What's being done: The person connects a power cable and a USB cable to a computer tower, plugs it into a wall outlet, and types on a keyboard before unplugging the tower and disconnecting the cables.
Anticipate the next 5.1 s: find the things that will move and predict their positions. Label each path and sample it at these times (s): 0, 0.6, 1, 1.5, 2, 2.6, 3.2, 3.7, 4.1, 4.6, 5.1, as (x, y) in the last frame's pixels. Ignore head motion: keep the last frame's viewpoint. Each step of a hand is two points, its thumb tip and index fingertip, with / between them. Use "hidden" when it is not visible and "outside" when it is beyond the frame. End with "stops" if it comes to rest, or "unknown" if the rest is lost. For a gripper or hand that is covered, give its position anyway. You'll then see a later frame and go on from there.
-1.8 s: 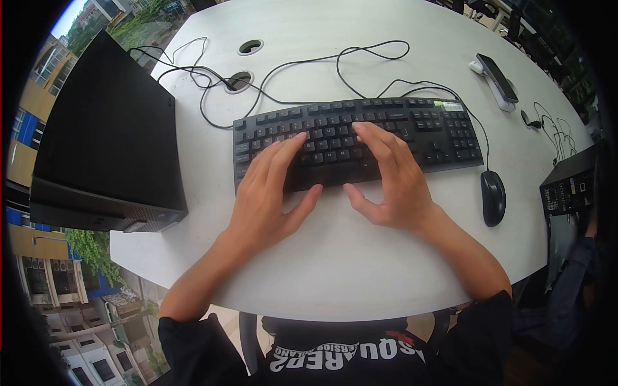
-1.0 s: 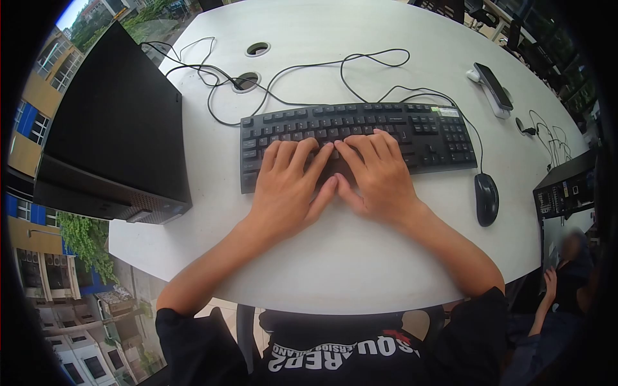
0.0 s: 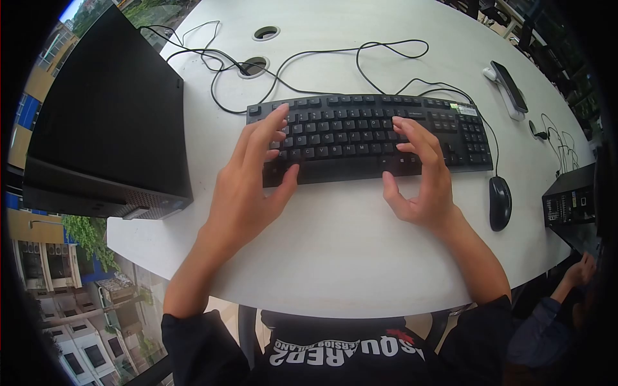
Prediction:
left hand: (289, 166)/(288, 105) (307, 189)/(320, 134) (309, 190)/(321, 138) (314, 186)/(326, 143) (332, 192)/(347, 144) (296, 167)/(298, 116) (302, 178)/(311, 128) (303, 179)/(321, 133) (305, 181)/(324, 139) (322, 191)/(340, 145) (327, 189)/(348, 148)
right hand: (389, 172)/(405, 123) (384, 176)/(397, 125) (378, 176)/(386, 124) (375, 181)/(377, 136) (355, 191)/(361, 136) (395, 170)/(419, 114) (385, 171)/(401, 119) (380, 179)/(390, 122) (373, 179)/(377, 128) (362, 195)/(366, 141) (366, 192)/(371, 137)

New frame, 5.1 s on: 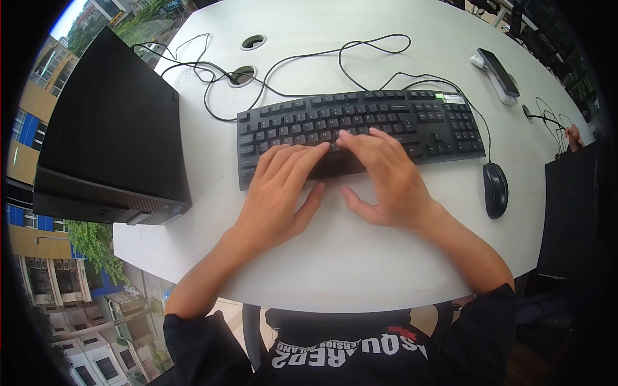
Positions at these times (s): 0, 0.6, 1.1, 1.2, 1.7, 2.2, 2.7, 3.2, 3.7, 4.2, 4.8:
left hand: (313, 186)/(327, 144) (283, 169)/(273, 118) (291, 183)/(294, 131) (291, 183)/(296, 133) (306, 185)/(307, 144) (320, 187)/(314, 148) (308, 176)/(301, 139) (309, 178)/(306, 145) (308, 170)/(306, 142) (305, 165)/(302, 138) (312, 178)/(313, 143)
right hand: (352, 186)/(347, 132) (374, 164)/(380, 112) (370, 166)/(374, 112) (370, 168)/(371, 114) (354, 178)/(351, 141) (347, 181)/(351, 149) (361, 166)/(359, 132) (351, 173)/(345, 137) (344, 170)/(346, 138) (347, 173)/(346, 133) (343, 180)/(337, 138)

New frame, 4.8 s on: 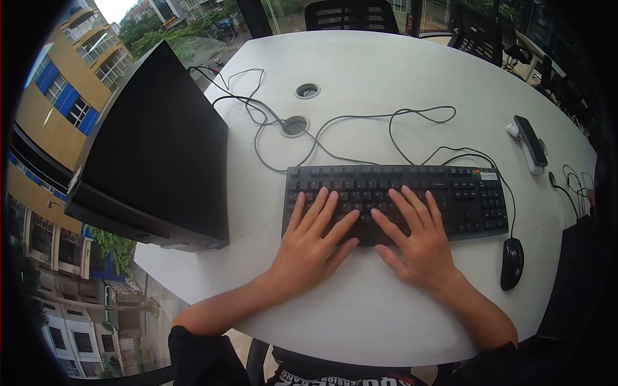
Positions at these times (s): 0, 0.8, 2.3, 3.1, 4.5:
left hand: (350, 244)/(358, 213) (337, 233)/(344, 203) (340, 237)/(338, 204) (347, 251)/(356, 219) (341, 248)/(344, 196)
right hand: (378, 249)/(380, 212) (389, 253)/(387, 218) (399, 233)/(409, 198) (402, 234)/(411, 195) (401, 231)/(432, 184)

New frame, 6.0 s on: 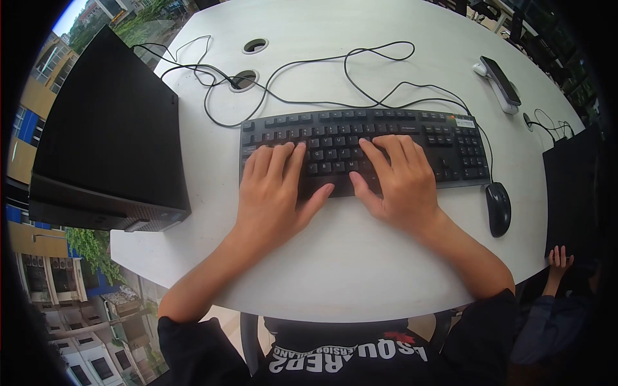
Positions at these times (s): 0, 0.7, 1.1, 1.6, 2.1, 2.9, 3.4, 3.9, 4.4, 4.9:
left hand: (318, 187)/(300, 146) (316, 183)/(306, 149) (322, 181)/(315, 149) (322, 181)/(321, 149) (291, 171)/(288, 131) (290, 173)/(295, 133) (298, 175)/(300, 138) (312, 180)/(304, 147) (323, 185)/(325, 144) (307, 178)/(306, 137)
right hand: (357, 177)/(369, 146) (362, 176)/(371, 149) (356, 175)/(363, 136) (346, 187)/(348, 143) (377, 166)/(399, 111) (373, 166)/(390, 115) (368, 169)/(374, 123) (360, 177)/(372, 146) (350, 188)/(353, 145) (374, 179)/(389, 129)

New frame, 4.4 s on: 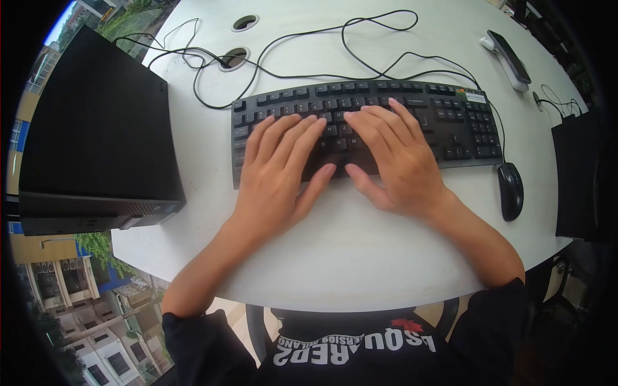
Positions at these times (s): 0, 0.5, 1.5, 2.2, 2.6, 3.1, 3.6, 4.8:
left hand: (322, 166)/(322, 120) (305, 159)/(300, 113) (284, 165)/(286, 114) (292, 163)/(300, 128) (303, 165)/(304, 129) (305, 166)/(312, 131) (330, 168)/(330, 134) (135, 245)/(95, 246)
right hand: (353, 168)/(354, 120) (379, 158)/(395, 101) (379, 150)/(398, 95) (365, 167)/(366, 121) (363, 167)/(369, 120) (362, 173)/(359, 127) (354, 171)/(357, 125) (375, 178)/(372, 137)

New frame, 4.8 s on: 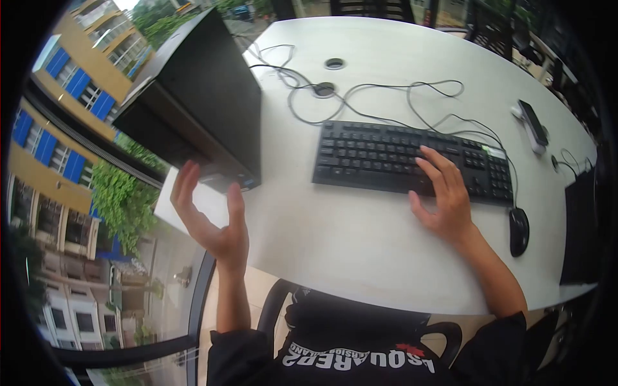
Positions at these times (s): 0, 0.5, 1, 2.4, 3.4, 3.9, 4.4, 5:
left hand: (229, 184)/(195, 166) (361, 179)/(370, 158) (352, 180)/(359, 144) (383, 197)/(386, 166) (229, 140)/(161, 145) (227, 142)/(168, 146) (222, 187)/(160, 178) (263, 245)/(264, 241)
right hand: (417, 194)/(421, 160) (432, 193)/(451, 152) (426, 199)/(439, 155) (395, 200)/(401, 169) (426, 175)/(444, 139) (434, 183)/(448, 148) (429, 202)/(441, 163) (455, 303)/(458, 286)

